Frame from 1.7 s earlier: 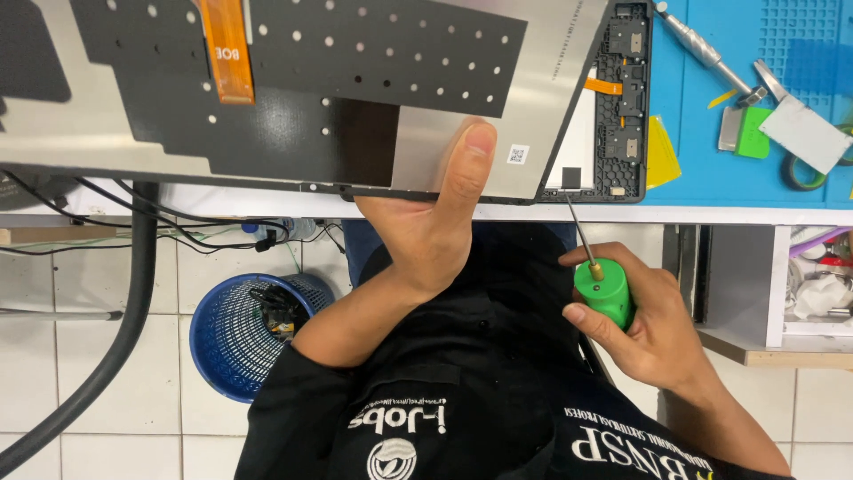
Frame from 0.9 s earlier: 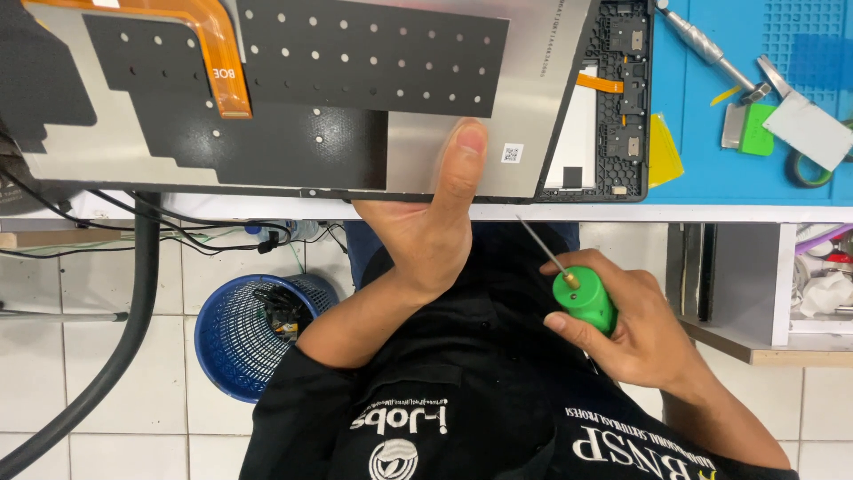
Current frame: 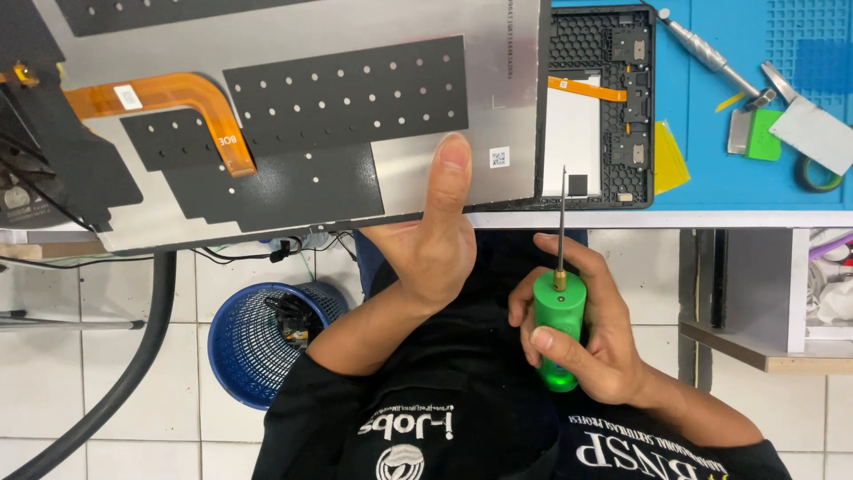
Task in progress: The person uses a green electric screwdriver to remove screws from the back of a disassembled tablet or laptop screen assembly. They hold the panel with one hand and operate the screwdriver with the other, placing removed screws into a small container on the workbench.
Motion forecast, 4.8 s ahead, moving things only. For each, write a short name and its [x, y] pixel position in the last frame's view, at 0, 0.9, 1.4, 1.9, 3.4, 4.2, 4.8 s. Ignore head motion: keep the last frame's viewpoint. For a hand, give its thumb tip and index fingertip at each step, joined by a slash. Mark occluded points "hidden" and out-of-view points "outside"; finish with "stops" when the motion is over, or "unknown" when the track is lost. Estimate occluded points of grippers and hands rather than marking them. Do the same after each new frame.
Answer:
silver display panel with orange ribbon cable: [260, 80] [249, 85] [249, 87] [243, 88] [240, 100] [238, 112] [241, 109]
left hand: [458, 151]/[377, 111] [453, 153]/[382, 105] [452, 156]/[386, 107] [446, 155]/[383, 109] [450, 166]/[362, 130] [448, 175]/[365, 147] [451, 175]/[359, 145]
right hand: [540, 330]/[544, 242] [529, 323]/[541, 232] [525, 324]/[534, 236] [521, 326]/[530, 237] [520, 328]/[527, 239] [520, 328]/[527, 239] [524, 329]/[535, 239]

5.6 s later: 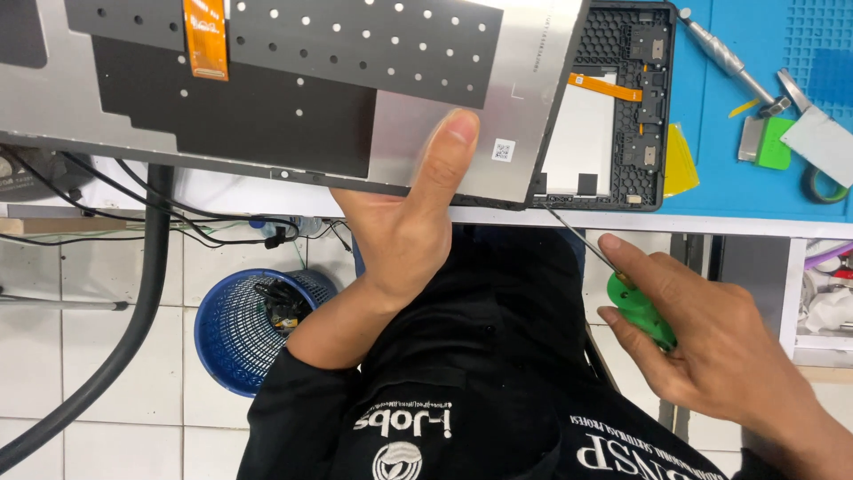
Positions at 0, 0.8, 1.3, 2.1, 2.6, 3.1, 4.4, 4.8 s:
silver display panel with orange ribbon cable: [267, 53] [288, 55] [297, 48] [311, 44] [313, 44] [312, 46] [321, 43] [325, 43]
green electric screwdriver: [640, 307] [647, 298] [646, 295] [648, 293] [652, 297] stops
left hand: [470, 124]/[438, 89] [484, 133]/[446, 89] [488, 133]/[448, 79] [494, 136]/[460, 88] [488, 140]/[447, 80] [493, 142]/[449, 80] [494, 144]/[452, 82] [493, 145]/[456, 88]
right hand: [611, 317]/[610, 240] [621, 315]/[605, 240] [623, 310]/[607, 233] [625, 304]/[612, 229] [627, 312]/[611, 238] [631, 311]/[611, 235] stops

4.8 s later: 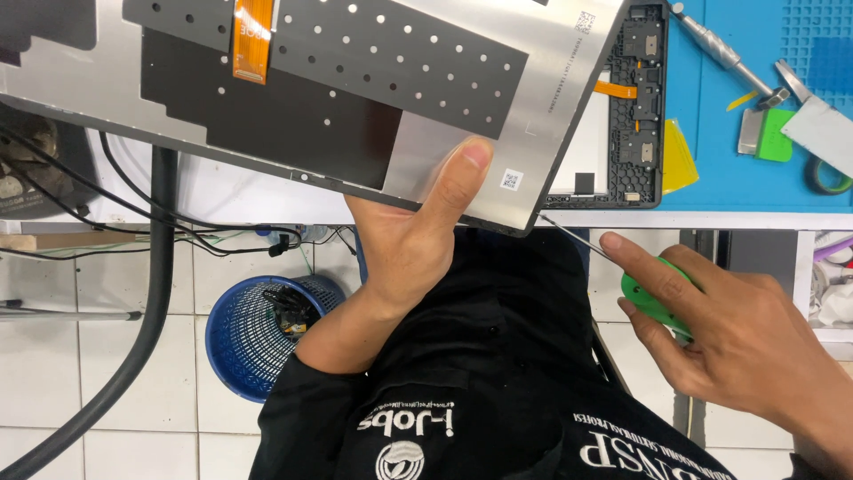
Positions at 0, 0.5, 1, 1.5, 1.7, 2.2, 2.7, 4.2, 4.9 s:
silver display panel with orange ribbon cable: [309, 59] [311, 59] [312, 57] [314, 58] [314, 57] [451, 57] [494, 82] [455, 111] [455, 111]
green electric screwdriver: [654, 295] [658, 292] [653, 295] [652, 295] [652, 296] [729, 276] [700, 284] [578, 326] [600, 330]
left hand: [480, 151]/[441, 96] [480, 151]/[440, 94] [480, 151]/[436, 89] [480, 153]/[435, 91] [480, 152]/[438, 93] [456, 142]/[437, 86] [461, 134]/[448, 70] [538, 195]/[525, 201] [289, 170]/[306, 206]
right hand: [634, 307]/[612, 235] [636, 303]/[617, 231] [634, 310]/[608, 240] [634, 309]/[608, 238] [637, 310]/[607, 239] [674, 288]/[753, 182] [651, 285]/[729, 185] [544, 363]/[541, 237] [546, 359]/[558, 222]

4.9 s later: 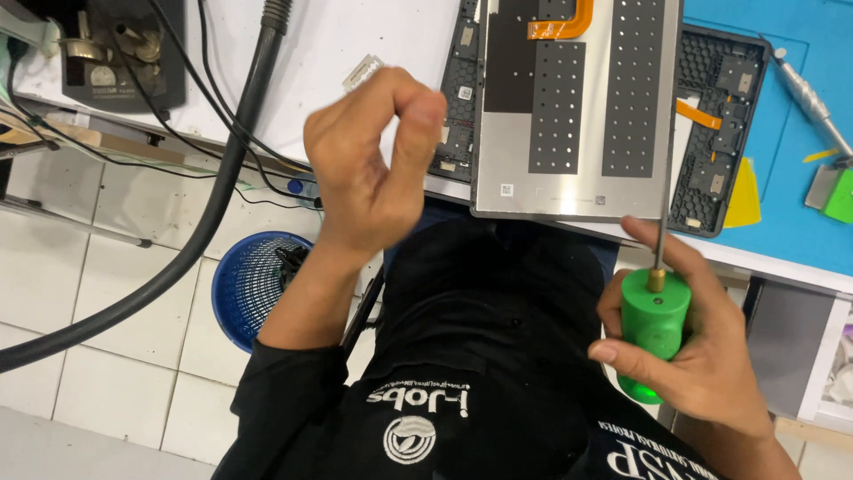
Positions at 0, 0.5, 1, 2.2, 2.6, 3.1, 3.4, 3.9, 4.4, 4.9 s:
silver display panel with orange ribbon cable: [584, 73] [584, 73] [591, 84] [651, 112] [565, 29] [523, 44] [519, 48] [517, 50] [499, 49] [530, 40]
green electric screwdriver: [652, 325] [694, 302] [663, 301] [824, 274] [719, 315] [662, 303] [664, 303] [672, 302] [692, 309] [706, 308]
left hand: [430, 98]/[418, 142] [360, 78]/[338, 92] [486, 199]/[503, 228] [604, 213]/[622, 167] [621, 133]/[584, 171] [620, 137]/[572, 192] [619, 148]/[583, 191] [613, 151]/[589, 175] [592, 156]/[579, 145] [596, 158]/[575, 162]
right hand: [591, 344]/[629, 219] [665, 278]/[672, 254] [634, 278]/[629, 235] [813, 286]/[806, 155] [666, 319]/[728, 234] [627, 312]/[664, 224] [629, 310]/[666, 222] [636, 308]/[679, 220] [653, 312]/[694, 232] [691, 316]/[694, 231]

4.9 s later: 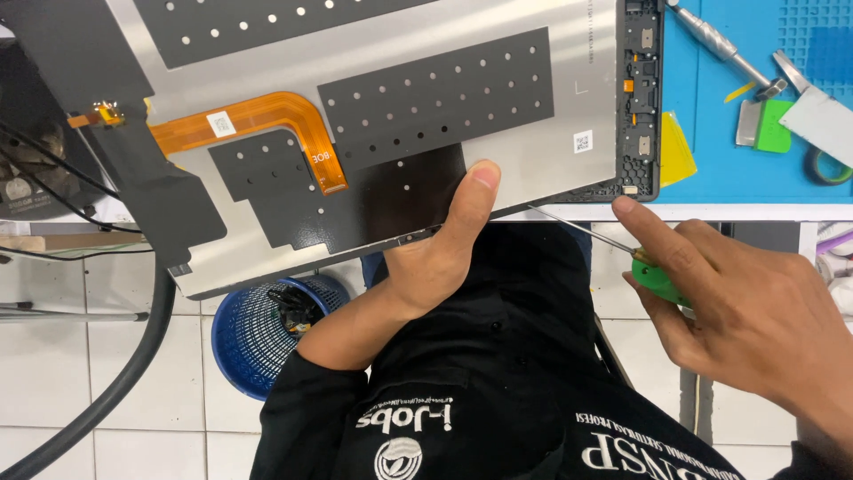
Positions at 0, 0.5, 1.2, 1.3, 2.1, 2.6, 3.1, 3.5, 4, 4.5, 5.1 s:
silver display panel with orange ribbon cable: [333, 96] [366, 88] [363, 83] [363, 85] [375, 85] [378, 84] [364, 82] [277, 137] [286, 127] [280, 124] [318, 92]
green electric screwdriver: [658, 277] [671, 278] [673, 268] [674, 267] [682, 268] [684, 269] [689, 277] [670, 268] [669, 264] [676, 262] [687, 266]
left hand: [488, 167]/[470, 174] [487, 170]/[460, 207] [486, 164]/[443, 208] [486, 163]/[440, 211] [487, 165]/[442, 211] [486, 168]/[448, 209] [474, 165]/[449, 155] [473, 186]/[451, 196] [468, 180]/[456, 207] [459, 183]/[429, 153] [459, 183]/[442, 163]
right hand: [650, 286]/[627, 204] [663, 281]/[632, 206] [668, 271]/[633, 186] [673, 271]/[634, 186] [685, 273]/[637, 186] [683, 273]/[636, 189] [683, 284]/[652, 193] [642, 283]/[619, 213] [639, 276]/[618, 208] [643, 276]/[629, 207] [676, 279]/[626, 222]

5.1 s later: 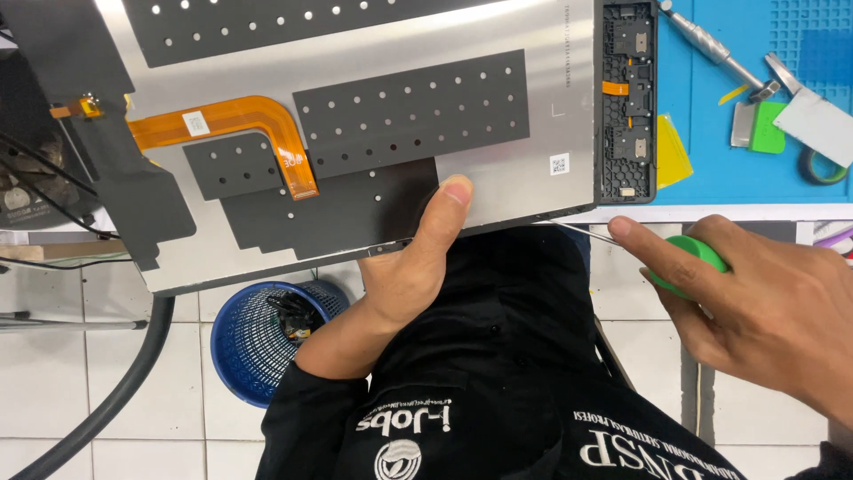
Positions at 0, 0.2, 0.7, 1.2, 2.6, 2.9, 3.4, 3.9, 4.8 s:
silver display panel with orange ribbon cable: [320, 96] [332, 93] [359, 89] [363, 90] [379, 89] [379, 89] [334, 98] [259, 180] [261, 154]
green electric screwdriver: [688, 265] [699, 264] [704, 271] [706, 273] [709, 272] [709, 274] [681, 306] [655, 286] [666, 284]
left hand: [461, 185]/[443, 165] [460, 184]/[434, 158] [468, 185]/[444, 164] [469, 188]/[445, 153] [469, 191]/[439, 146] [468, 192]/[440, 148] [460, 186]/[440, 176] [455, 218]/[425, 172] [444, 203]/[400, 155]
right hand: [677, 279]/[627, 222] [688, 278]/[632, 219] [699, 287]/[637, 220] [704, 286]/[635, 226] [708, 287]/[636, 225] [706, 289]/[635, 227] [665, 320]/[637, 234] [626, 299]/[612, 229] [638, 290]/[629, 223]

